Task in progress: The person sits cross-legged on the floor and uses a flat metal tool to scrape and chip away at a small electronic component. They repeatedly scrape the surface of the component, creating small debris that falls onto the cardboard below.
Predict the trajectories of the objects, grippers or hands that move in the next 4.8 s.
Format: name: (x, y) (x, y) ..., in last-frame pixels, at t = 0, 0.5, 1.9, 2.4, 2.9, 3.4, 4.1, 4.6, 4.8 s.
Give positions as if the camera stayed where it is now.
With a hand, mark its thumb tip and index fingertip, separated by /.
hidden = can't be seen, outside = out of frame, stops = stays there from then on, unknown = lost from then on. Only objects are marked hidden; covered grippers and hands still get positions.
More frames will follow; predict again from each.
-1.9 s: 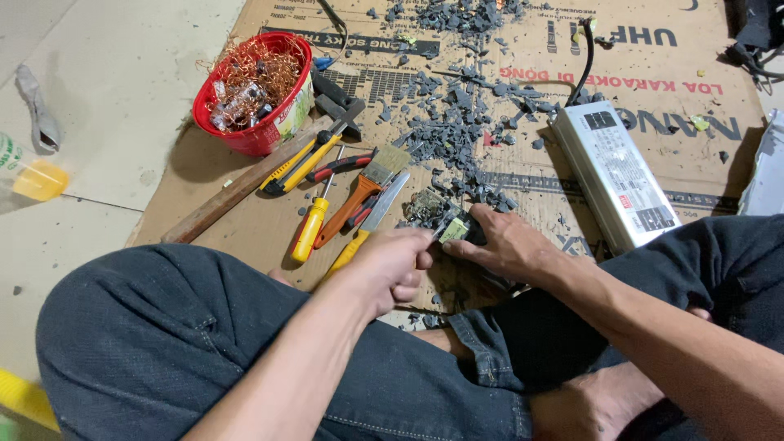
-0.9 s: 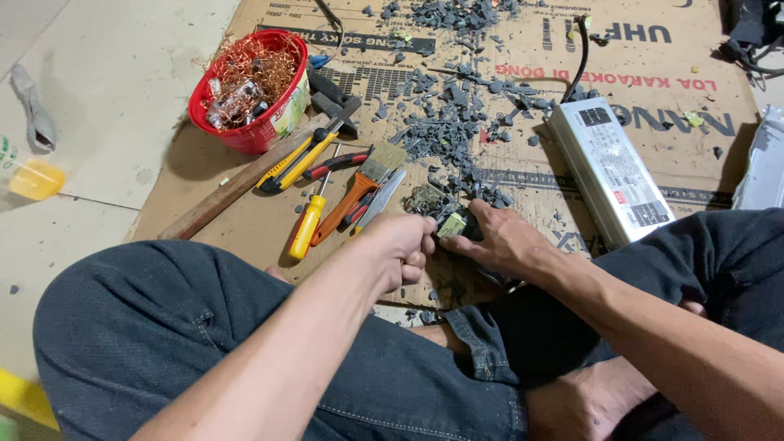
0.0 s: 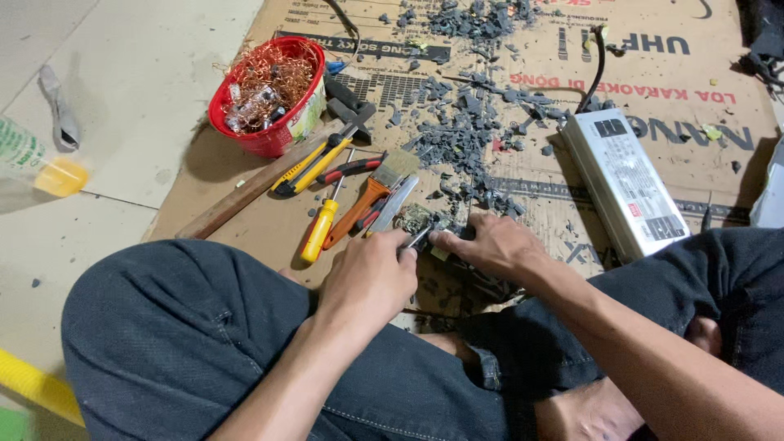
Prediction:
flat metal screwdriver: (415, 239) (426, 240) (425, 241) (416, 240) (411, 241) (431, 236) (443, 244) (434, 249) (436, 253)
potted circuit board: (456, 245) (453, 247) (464, 238) (458, 248) (447, 230) (458, 234) (456, 238) (462, 251) (462, 253)
left hand: (406, 251)/(412, 249) (415, 256)/(420, 250) (418, 262)/(421, 254) (406, 249)/(406, 249) (401, 253)/(403, 249) (421, 248)/(426, 242) (431, 257)/(442, 252) (423, 262)/(432, 251) (421, 267)/(432, 256)
right hand: (430, 233)/(468, 237) (434, 262)/(470, 250) (458, 256)/(482, 237) (444, 230)/(446, 226) (445, 224)/(455, 228) (457, 234)/(469, 231) (452, 246)/(463, 236) (438, 262)/(473, 257) (440, 264)/(466, 245)

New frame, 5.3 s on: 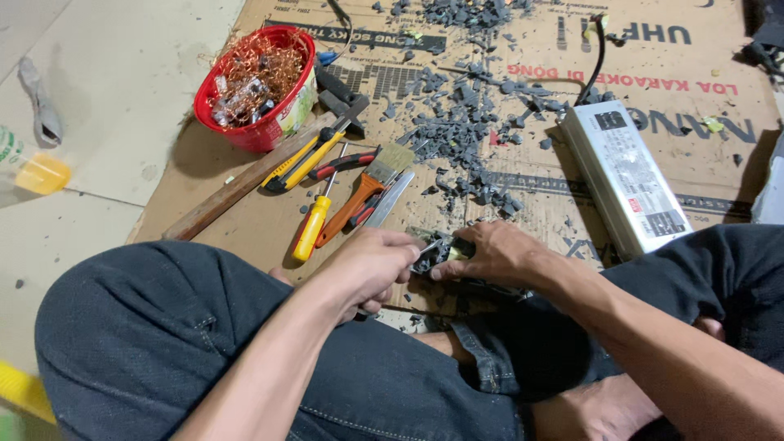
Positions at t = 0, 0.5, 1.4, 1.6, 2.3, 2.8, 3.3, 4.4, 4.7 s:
flat metal screwdriver: (424, 250) (436, 251) (429, 247) (427, 245) (419, 238) (412, 229) (425, 237) (467, 218) (465, 210)
potted circuit board: (456, 256) (459, 257) (455, 257) (455, 256) (473, 266) (473, 263) (481, 268) (479, 212) (477, 213)
left hand: (407, 250)/(410, 243) (423, 255)/(433, 250) (413, 251)/(419, 245) (437, 270)/(445, 262) (416, 253)/(418, 239) (415, 248)/(414, 244) (426, 256)/(425, 250) (459, 230)/(464, 223) (454, 222)/(456, 216)
right hand: (434, 272)/(464, 256) (438, 271)/(465, 258) (432, 273)/(469, 265) (440, 269)/(471, 258) (427, 224)/(450, 238) (421, 231)/(439, 226) (474, 194)/(474, 198) (464, 234)/(488, 221) (467, 234)/(491, 224)

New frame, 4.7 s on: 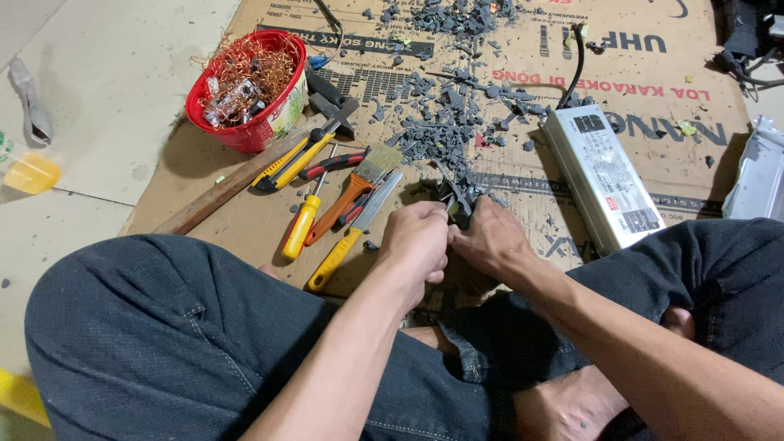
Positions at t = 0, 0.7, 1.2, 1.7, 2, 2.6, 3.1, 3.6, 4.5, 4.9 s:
flat metal screwdriver: (447, 206) (456, 200) hidden hidden hidden hidden (457, 194) (455, 189) (451, 180) (448, 181)
potted circuit board: (461, 211) (469, 207) (476, 192) (476, 185) (472, 190) (460, 175) (470, 202) (456, 170) (468, 204) (469, 205)
left hand: (436, 217)/(439, 212) (449, 217)/(453, 210) (477, 215)/(478, 209) (485, 222)/(478, 218) (468, 219)/(476, 226) (459, 201)/(471, 210) (450, 201)/(459, 200) (418, 211)/(462, 226) (451, 197)/(459, 194) (434, 187)/(441, 184)
right hand: (451, 231)/(474, 222) (446, 225)/(479, 219) (469, 210)/(482, 216) (464, 237)/(478, 240) (449, 240)/(468, 238) (469, 220)/(477, 218) (475, 222)/(486, 217) (462, 225)/(477, 216) (445, 216)/(469, 220) (447, 216)/(473, 214)

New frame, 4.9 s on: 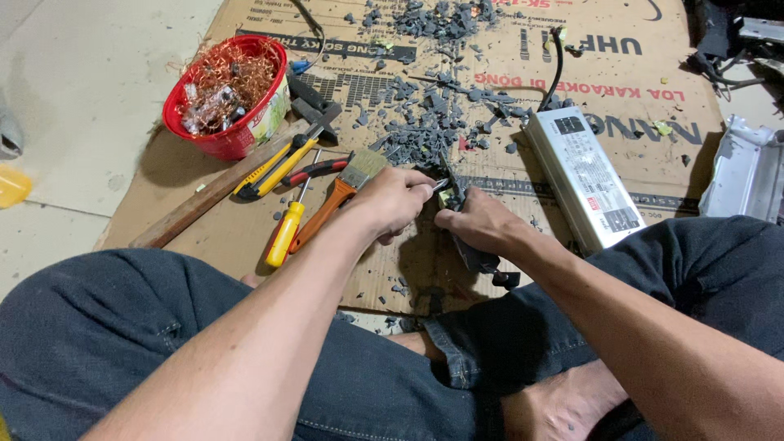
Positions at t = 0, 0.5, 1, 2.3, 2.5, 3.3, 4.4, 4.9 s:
flat metal screwdriver: (436, 185) (419, 203) (417, 197) (421, 188) (423, 188) hidden hidden (427, 191)
left hand: (423, 191)/(429, 188) (407, 209)/(411, 208) (400, 209)/(415, 203) (405, 193)/(419, 190) (411, 191)/(424, 187) (441, 170)/(442, 182) (409, 190)/(408, 193) (411, 184)/(406, 192)

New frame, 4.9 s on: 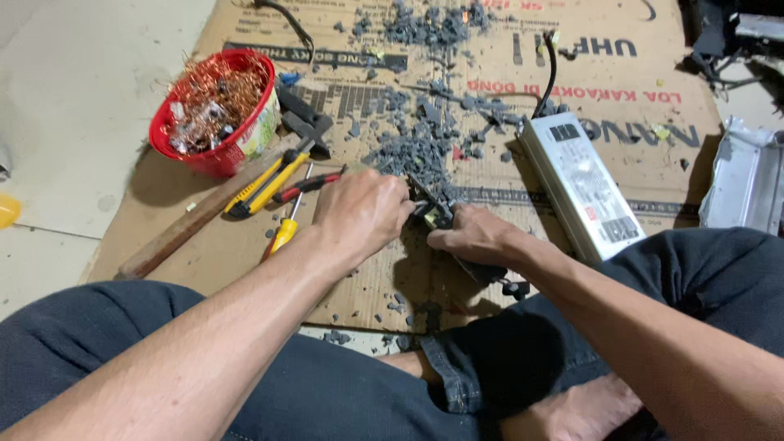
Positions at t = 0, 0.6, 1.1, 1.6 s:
flat metal screwdriver: (415, 205) (416, 205) (417, 205) (378, 205)
left hand: (399, 198)/(394, 206) (395, 207)/(396, 215) (397, 210)/(396, 221) (374, 221)/(375, 235)
right hand: (425, 240)/(456, 241) (421, 241)/(453, 234) (428, 240)/(454, 239) (431, 254)/(443, 252)

